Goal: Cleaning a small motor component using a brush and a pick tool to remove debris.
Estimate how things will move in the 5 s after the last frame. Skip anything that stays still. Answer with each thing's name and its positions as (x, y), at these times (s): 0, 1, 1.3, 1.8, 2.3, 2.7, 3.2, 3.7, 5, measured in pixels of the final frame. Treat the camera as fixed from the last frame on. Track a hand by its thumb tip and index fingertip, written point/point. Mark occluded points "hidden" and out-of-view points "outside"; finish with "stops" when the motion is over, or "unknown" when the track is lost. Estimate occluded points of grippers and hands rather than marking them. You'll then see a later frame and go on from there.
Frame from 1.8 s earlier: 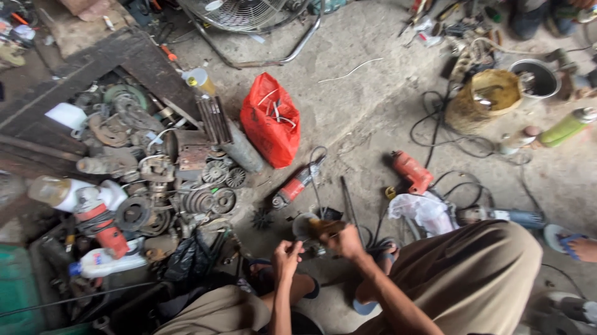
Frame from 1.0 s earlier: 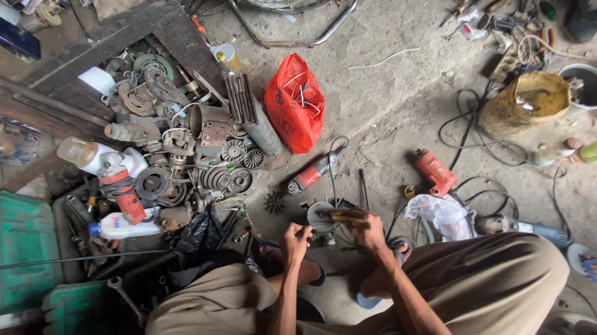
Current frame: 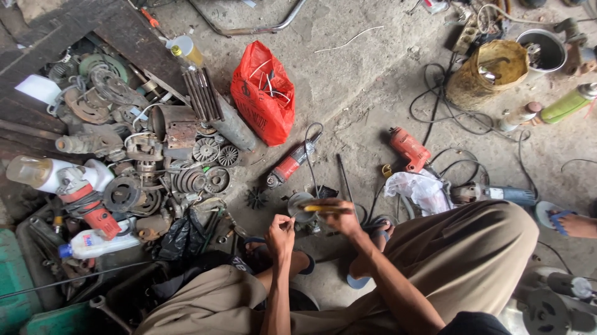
yellow-handled paintbrush: (322, 208) (315, 216) (322, 207) (313, 214) (326, 198) (326, 202) (320, 209) (311, 209) (324, 196)
right hand: (322, 212)/(315, 205) (316, 214)/(310, 210) (317, 211)/(311, 205) (316, 213)/(314, 209) (322, 204)/(317, 198) (321, 205)/(314, 201) (316, 209)/(312, 204) (311, 212)/(312, 208) (323, 197)/(313, 197)

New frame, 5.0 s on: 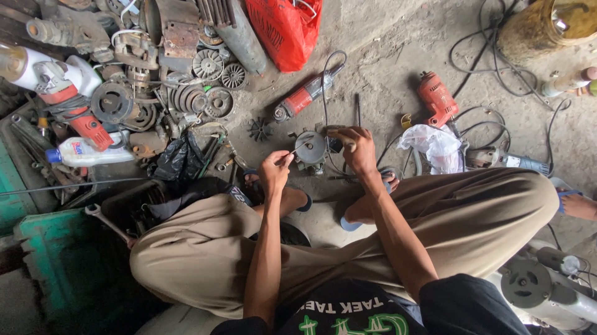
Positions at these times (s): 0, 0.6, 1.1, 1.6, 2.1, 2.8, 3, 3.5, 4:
yellow-handled paintbrush: (339, 136) (307, 152) (322, 141) (334, 138) (330, 141) (335, 133) (324, 141) (345, 137) (328, 172)
right hand: (338, 137)/(325, 136) (319, 153)/(305, 145) (330, 144)/(318, 142) (332, 143)/(322, 135) (336, 145)/(318, 143) (336, 137)/(325, 136) (330, 141)/(323, 139) (332, 146)/(338, 149) (324, 165)/(328, 164)

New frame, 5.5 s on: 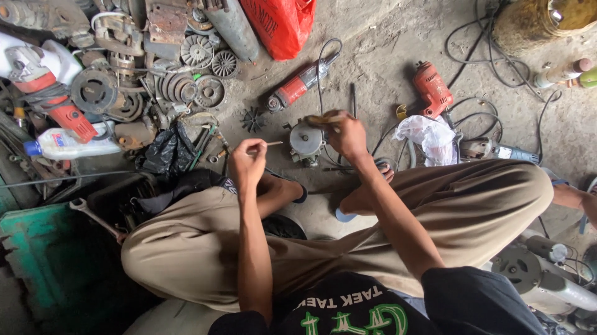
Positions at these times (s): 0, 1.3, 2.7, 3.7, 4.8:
yellow-handled paintbrush: (324, 121) (280, 145) (337, 111) (285, 178) (304, 147)
thin metal pick: (271, 143) (253, 140) (264, 140) (263, 136) (284, 153)
left hand: (262, 146)/(261, 144) (243, 148)/(242, 145) (258, 151)/(257, 148) (254, 150)/(253, 146) (292, 155)/(282, 146)
right hand: (322, 125)/(323, 119) (287, 140)/(286, 137) (320, 121)/(329, 118) (293, 174)/(286, 172) (312, 148)/(309, 145)

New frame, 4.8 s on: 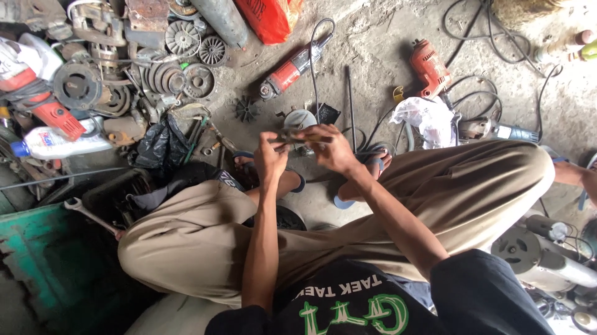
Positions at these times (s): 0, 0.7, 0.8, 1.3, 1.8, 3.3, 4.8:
yellow-handled paintbrush: (300, 139) (318, 122) (302, 142) (302, 136) (319, 118) (311, 125) (314, 128)
thin metal pick: (281, 145) (280, 142) (281, 142) (277, 144) (281, 138) (280, 136) (271, 129)
left hand: (288, 147)/(278, 138) (288, 142)/(279, 138) (287, 143)/(280, 139) (282, 145)/(271, 140) (281, 140)/(267, 137) (278, 138)/(279, 136) (274, 131)/(278, 129)
right hand: (309, 139)/(305, 136) (316, 136)/(316, 134) (306, 143)/(307, 138) (307, 136)/(305, 133) (326, 129)/(312, 120) (321, 135)/(309, 123) (314, 138)/(307, 124)

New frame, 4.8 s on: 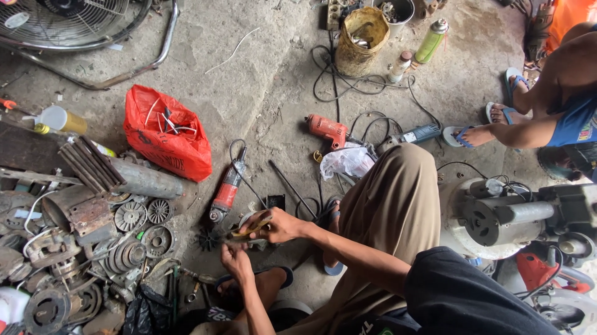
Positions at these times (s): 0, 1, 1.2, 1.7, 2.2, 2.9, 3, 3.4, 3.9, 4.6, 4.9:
yellow-handled paintbrush: (250, 230) (258, 228) (256, 231) (262, 231) (258, 229) (274, 215) (273, 213) (279, 209) (264, 217) (270, 216) (266, 224)
thin metal pick: (232, 244) (240, 240) (238, 242) (236, 245) (236, 244) (244, 240) (245, 240) (244, 240) (236, 231) (243, 233) (239, 237)
left hand: (235, 244)/(238, 240) (240, 243)/(252, 245) (238, 244)/(250, 243) (235, 248)/(249, 249) (238, 246)/(250, 248) (243, 246)/(252, 251) (242, 246)/(252, 251) (241, 245)/(251, 250) (240, 241)/(247, 241) (237, 237)/(237, 232) (237, 239)/(234, 235)
right hand: (254, 237)/(242, 231) (270, 232)/(256, 240) (262, 242)/(254, 243) (256, 237)/(253, 242) (253, 233)/(254, 237) (267, 222)/(277, 222) (266, 221)/(276, 222) (269, 219)/(280, 217) (268, 222)/(268, 226) (267, 225)/(264, 221) (262, 233)/(260, 227)

